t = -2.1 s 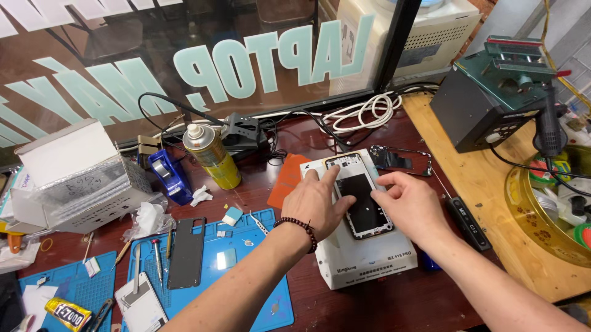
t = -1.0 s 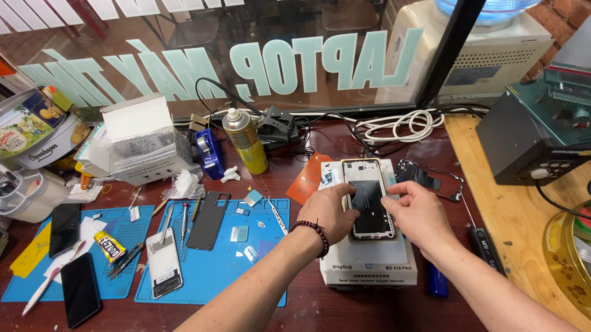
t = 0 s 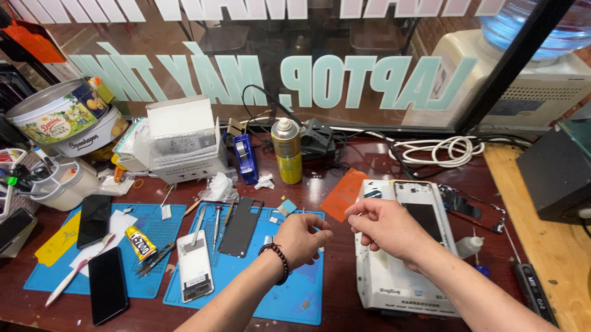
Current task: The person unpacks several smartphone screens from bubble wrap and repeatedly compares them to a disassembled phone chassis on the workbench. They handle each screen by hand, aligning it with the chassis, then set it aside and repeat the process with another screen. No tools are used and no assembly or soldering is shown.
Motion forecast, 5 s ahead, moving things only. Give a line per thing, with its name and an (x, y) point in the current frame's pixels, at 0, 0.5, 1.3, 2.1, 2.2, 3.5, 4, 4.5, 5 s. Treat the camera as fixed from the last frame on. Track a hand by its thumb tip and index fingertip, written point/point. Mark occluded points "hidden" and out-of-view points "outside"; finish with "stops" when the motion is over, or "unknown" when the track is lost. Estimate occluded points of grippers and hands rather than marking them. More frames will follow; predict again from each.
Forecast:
replacement phone screen: hidden hidden (192, 121) (257, 167) (259, 166) (261, 175) (265, 174) (269, 176) (260, 177)
bubble wrap sleeve with handwriting: hidden hidden (191, 121) (254, 168) (256, 167) (259, 176) (263, 175) (267, 176) (258, 178)
left hand: (331, 233)/(327, 231) (191, 151)/(190, 144) (181, 139)/(181, 134) (228, 144)/(246, 160) (221, 141)/(248, 163) (225, 159)/(245, 179) (229, 157)/(249, 177) (231, 156)/(252, 176) (224, 157)/(247, 178)
right hand: (352, 221)/(348, 220) (292, 209)/(291, 209) (284, 189)/(284, 191) (285, 162)/(296, 134) (291, 162)/(302, 135) (299, 164)/(300, 159) (304, 166)/(305, 161) (313, 163)/(308, 163) (298, 167)/(297, 165)

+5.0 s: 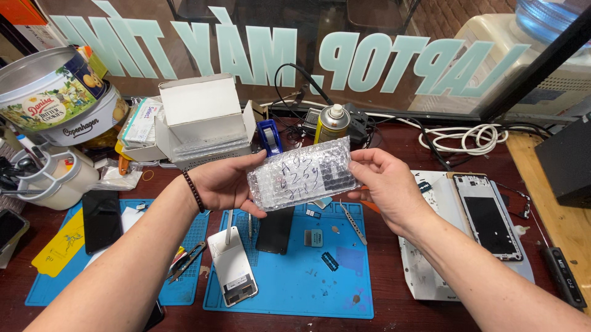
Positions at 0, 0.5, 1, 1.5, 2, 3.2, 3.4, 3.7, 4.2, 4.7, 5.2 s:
replacement phone screen: (304, 173) (306, 177) (311, 178) (341, 166) (367, 134) (355, 138) (354, 140) (357, 150) (363, 139) (351, 142) (341, 152)
bubble wrap sleeve with handwriting: (302, 174) (305, 178) (304, 179) (296, 184) (306, 174) (264, 124) (200, 107) (220, 126) (214, 133) stops
left hand: (262, 151)/(285, 173) (266, 152)/(287, 174) (261, 151)/(286, 172) (263, 183)/(276, 185) (283, 182)/(280, 159) (238, 135)/(225, 104) (169, 117)/(167, 110) (192, 132)/(191, 124) (244, 113)/(237, 95) (340, 136)/(345, 133) (348, 126)/(361, 136)
right hand: (351, 163)/(345, 160) (351, 170)/(349, 167) (360, 163)/(356, 162) (390, 145)/(387, 143) (417, 142)/(404, 131) (389, 165)/(382, 161) (391, 166)/(385, 163) (394, 175)/(384, 165) (399, 169)/(395, 166) (393, 171)/(377, 169) (356, 201)/(367, 184)

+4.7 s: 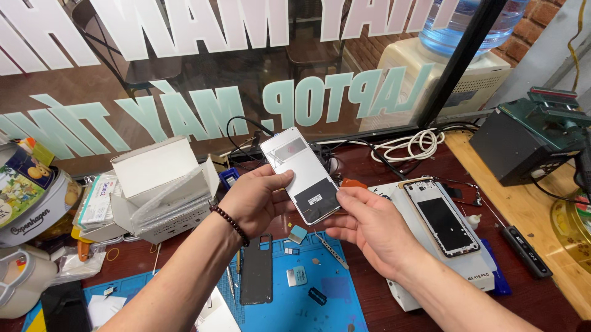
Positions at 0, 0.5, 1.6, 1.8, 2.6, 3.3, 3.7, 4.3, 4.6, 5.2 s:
disassembled phone chassis: (440, 217) (440, 217) (438, 213) (438, 207) (426, 198) (411, 222) (419, 219) (419, 207) (420, 205) (411, 202)
replacement phone screen: (301, 175) (292, 187) (455, 184) (455, 184) (469, 173) (474, 172) (479, 187) (432, 196) (430, 197) (427, 198)
left hand: (290, 172)/(295, 168) (295, 162)/(309, 168) (420, 217)/(398, 211) (437, 217)/(397, 204) (387, 205)/(389, 190) (389, 206)/(390, 207) (405, 208)/(406, 207) (412, 229)/(406, 224) (417, 229)/(409, 228) (412, 232)/(405, 227)
right hand: (342, 194)/(329, 195) (313, 230)/(320, 211) (471, 195)/(462, 195) (469, 195)/(460, 196) (483, 188)/(476, 189) (491, 188)/(483, 190) (494, 201)/(485, 203) (447, 205)/(439, 205) (445, 206)/(438, 205) (442, 207)/(433, 206)

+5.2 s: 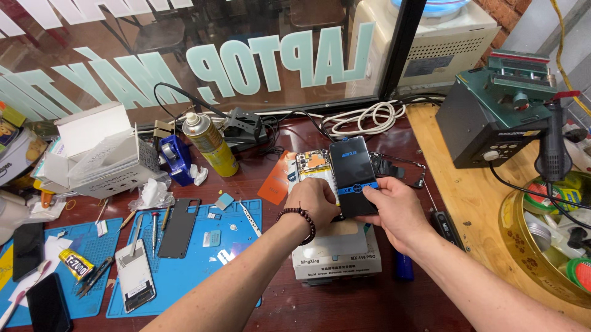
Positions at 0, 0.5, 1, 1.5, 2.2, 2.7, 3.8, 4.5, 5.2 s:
disassembled phone chassis: (319, 179) (318, 181) (317, 179) (319, 184) (318, 184) (318, 184) (320, 185) (322, 191) (326, 190)
left hand: (336, 211)/(331, 206) (337, 215)/(331, 210) (337, 218)/(328, 211) (329, 219)/(330, 213) (324, 229)/(337, 214) (330, 234)/(336, 215) (321, 191)/(313, 168) (317, 170)/(320, 167) (321, 184)/(319, 180)

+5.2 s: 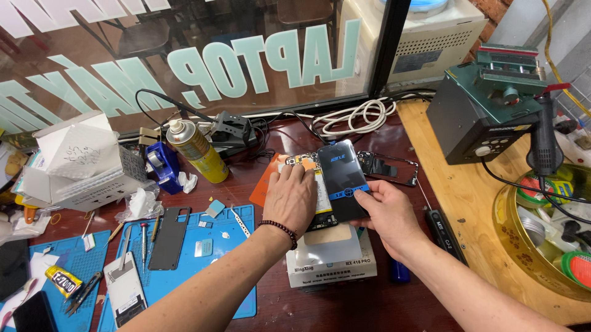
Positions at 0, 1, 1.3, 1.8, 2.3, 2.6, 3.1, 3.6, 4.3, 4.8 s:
replacement phone screen: (346, 181) (346, 180) (345, 179) (344, 179) (348, 178) (352, 182) (363, 185) (359, 189) stops
left hand: (313, 186)/(310, 182) (309, 178)/(311, 169) (314, 178)/(311, 170) (303, 193)/(288, 185) (309, 190)/(289, 179) (314, 187)/(299, 181) (303, 185)/(307, 178) (302, 183)/(306, 182) stops
right hand: (358, 191)/(353, 191) (358, 190)/(352, 189) (357, 189)/(352, 190) (356, 190)/(354, 185) (329, 169)/(357, 137) (316, 159)/(357, 125) (321, 163)/(353, 139) (316, 166)/(355, 139) (315, 167)/(352, 142) (316, 169)/(352, 144)

